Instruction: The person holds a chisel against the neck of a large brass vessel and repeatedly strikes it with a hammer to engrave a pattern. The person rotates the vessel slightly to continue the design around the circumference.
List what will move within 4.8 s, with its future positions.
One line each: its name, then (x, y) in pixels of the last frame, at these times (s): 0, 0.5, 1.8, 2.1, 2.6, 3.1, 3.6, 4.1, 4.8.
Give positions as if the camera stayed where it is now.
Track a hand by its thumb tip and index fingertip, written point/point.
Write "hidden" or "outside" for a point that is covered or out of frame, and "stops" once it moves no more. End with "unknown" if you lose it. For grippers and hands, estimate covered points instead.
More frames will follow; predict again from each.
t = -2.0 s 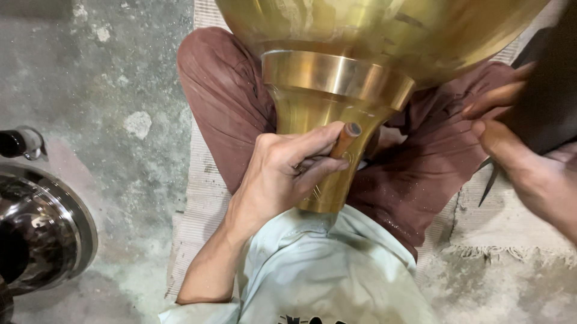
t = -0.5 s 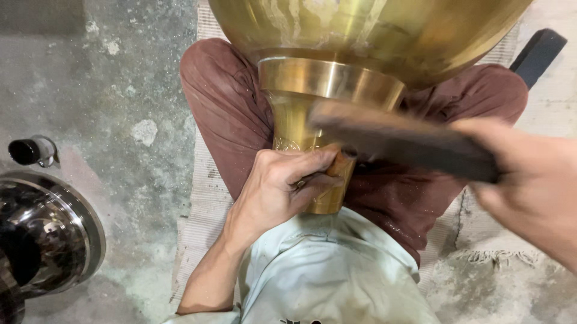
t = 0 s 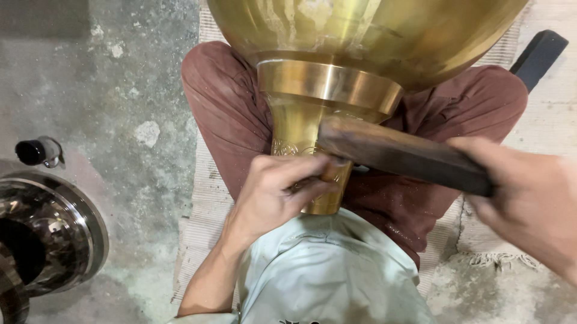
orange-handled chisel: (334, 167) (322, 132) (355, 141) (358, 144) (363, 146) (366, 149) (363, 153) (360, 157) (362, 163)
dark wooden striking stick: (408, 156) (510, 75) (532, 107) (524, 146) (488, 152) (514, 155) (521, 157) (458, 144) (460, 177)
left hand: (320, 180)/(325, 154) (332, 150)/(318, 114) (352, 161)/(356, 120) (355, 169)/(366, 121) (354, 169)/(362, 136) (357, 170)/(374, 131) (354, 172)/(370, 135) (350, 178)/(364, 146) (346, 186)/(364, 154)
right hand: (470, 187)/(464, 148) (508, 136)/(518, 131) (480, 150)/(476, 134) (471, 154)/(489, 131) (468, 166)/(477, 137) (460, 172)/(464, 145) (458, 165)/(469, 142) (448, 170)/(457, 145) (446, 179)/(450, 156)

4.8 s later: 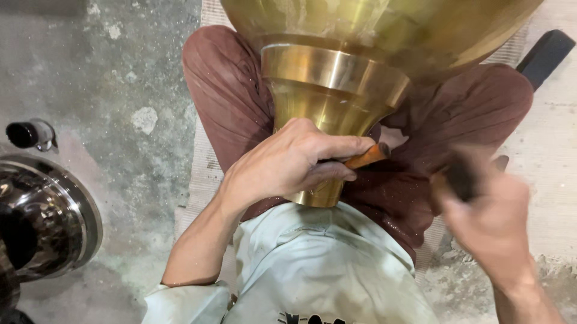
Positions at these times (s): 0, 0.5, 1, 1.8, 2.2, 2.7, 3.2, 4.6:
orange-handled chisel: (365, 157) (364, 162) (364, 168) (358, 122) (357, 122) (379, 141) (371, 135) (341, 137)
dark wooden striking stick: (460, 176) (475, 184) (477, 196) (466, 163) (478, 124) (477, 163) (526, 165) (554, 144)
left hand: (348, 180)/(368, 149) (344, 183)/(366, 152) (343, 190)/(365, 159) (355, 148)/(364, 98) (354, 148)/(363, 98) (364, 165)/(391, 126) (361, 157)/(380, 116) (345, 162)/(342, 121)
right hand: (445, 176)/(450, 154) (450, 190)/(461, 182) (452, 206)/(464, 190) (415, 200)/(423, 200) (462, 177)/(485, 173) (482, 201)/(510, 190) (499, 202)/(527, 184) (535, 181)/(539, 164)

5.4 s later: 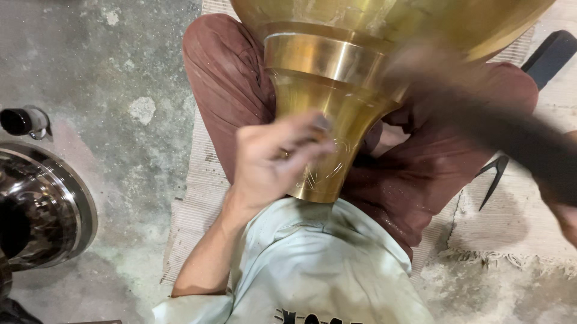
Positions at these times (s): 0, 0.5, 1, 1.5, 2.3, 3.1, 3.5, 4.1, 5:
orange-handled chisel: (316, 133) (332, 114) (337, 120) (340, 123) (370, 136) (365, 144) (362, 148) (280, 91) (356, 93)
dark wooden striking stick: (500, 121) (512, 64) (464, 99) (492, 75) (470, 156) (466, 171) (460, 169) (531, 204) (510, 139)
large brass vessel: (364, 34) (364, 34) (364, 34) (364, 34) (364, 34) (364, 34) (364, 34) (364, 34) (369, 9)
left hand: (329, 142)/(326, 115) (340, 138)/(333, 92) (341, 142)/(334, 106) (345, 142)/(341, 108) (358, 155)/(374, 119) (353, 163)/(371, 128) (350, 167)/(368, 132) (297, 114)/(291, 98) (348, 128)/(364, 69)
right hand: (526, 169)/(532, 159) (525, 147)/(533, 137) (518, 152)/(529, 141) (509, 158)/(524, 147) (491, 199)/(507, 187) (496, 207)/(505, 189) (504, 216)/(508, 185) (483, 202)/(506, 197) (454, 183)/(479, 185)

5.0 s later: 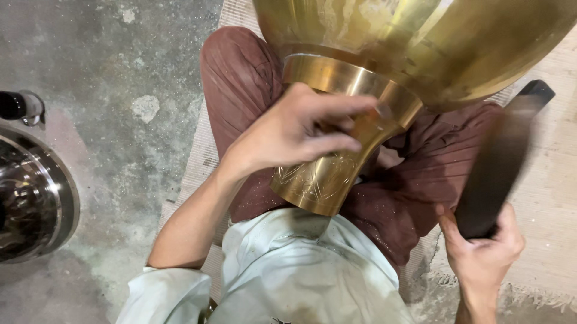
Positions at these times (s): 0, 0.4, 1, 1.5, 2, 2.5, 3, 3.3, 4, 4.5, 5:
orange-handled chisel: (368, 117) (322, 112) (263, 111) (282, 98) (310, 100) (275, 85) (345, 130) (353, 140) (345, 132) (355, 133) (371, 142)
dark wooden striking stick: (494, 171) (480, 184) (468, 193) (462, 186) (457, 187) (461, 182) (449, 199) (442, 207) (423, 199) (423, 198) (437, 192)
large brass vessel: (386, 47) (388, 43) (379, 23) stops
left hand: (358, 148)/(377, 97) (328, 140)/(330, 90) (279, 133)/(276, 101) (294, 126)/(294, 89) (313, 132)/(321, 87) (288, 116)/(285, 73) (341, 158)/(352, 102) (346, 163)/(363, 117) (344, 153)/(357, 104) (351, 158)/(369, 109) (356, 165)/(391, 117)
right hand: (442, 207)/(465, 210) (419, 216)/(436, 222) (413, 218)/(424, 221) (408, 213)/(419, 215) (405, 213)/(419, 216) (408, 211)/(422, 214) (403, 227)/(414, 230) (396, 233)/(413, 234) (395, 232)/(417, 235) (395, 229)/(415, 224) (425, 227)/(446, 215)

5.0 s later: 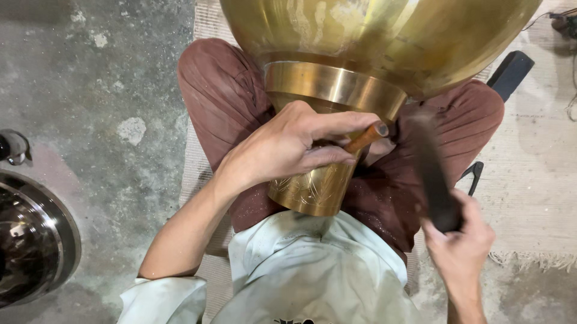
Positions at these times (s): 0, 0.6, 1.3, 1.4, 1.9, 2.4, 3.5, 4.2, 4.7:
orange-handled chisel: (363, 140) (365, 145) (305, 153) (302, 146) (342, 142) (351, 145) (348, 153) (346, 158) (360, 155)
dark wooden striking stick: (433, 176) (458, 165) (421, 129) (430, 129) (494, 128) (467, 171) (488, 168) (467, 183) (512, 194)
left hand: (351, 164)/(380, 113) (350, 161)/(374, 124) (323, 153)/(304, 139) (321, 153)/(299, 137) (335, 163)/(345, 115) (341, 166)/(357, 120) (338, 172)/(355, 132) (334, 180)/(351, 139) (344, 174)/(371, 137)
right hand: (425, 212)/(445, 198) (486, 213)/(500, 203) (498, 141)/(507, 120) (499, 142)/(509, 121) (488, 189)/(510, 169) (468, 197)/(484, 180) (493, 208)/(493, 181) (483, 212)/(488, 193) (444, 229)/(465, 222)

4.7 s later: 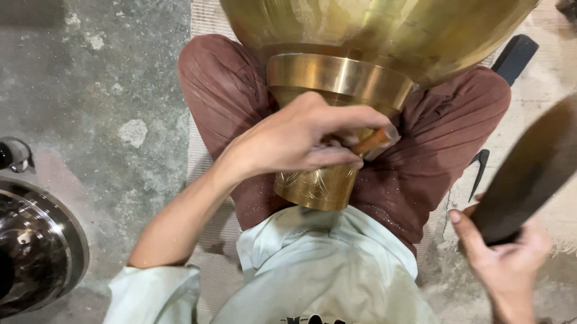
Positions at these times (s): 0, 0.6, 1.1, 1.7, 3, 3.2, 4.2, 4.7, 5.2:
orange-handled chisel: (371, 142) (379, 156) (379, 163) (374, 167) (311, 123) (312, 122) (336, 110) (349, 117) (343, 100)
dark wooden striking stick: (527, 176) (494, 200) (503, 214) (495, 234) (450, 84) (452, 82) (500, 30) (483, 96) (501, 122)
left hand: (355, 163)/(383, 122) (357, 172)/(397, 141) (352, 172)/(396, 148) (349, 171)/(391, 152) (331, 133)/(311, 99) (333, 134)/(315, 102) (348, 130)/(337, 86) (356, 139)/(353, 90) (358, 126)/(357, 76)
right hand: (458, 215)/(479, 207) (463, 223)/(476, 222) (471, 229)/(491, 217) (471, 244)/(490, 214) (541, 103)/(527, 76) (540, 104)/(527, 76) (539, 131)/(535, 100) (539, 147)/(540, 114) (531, 176)/(540, 143)

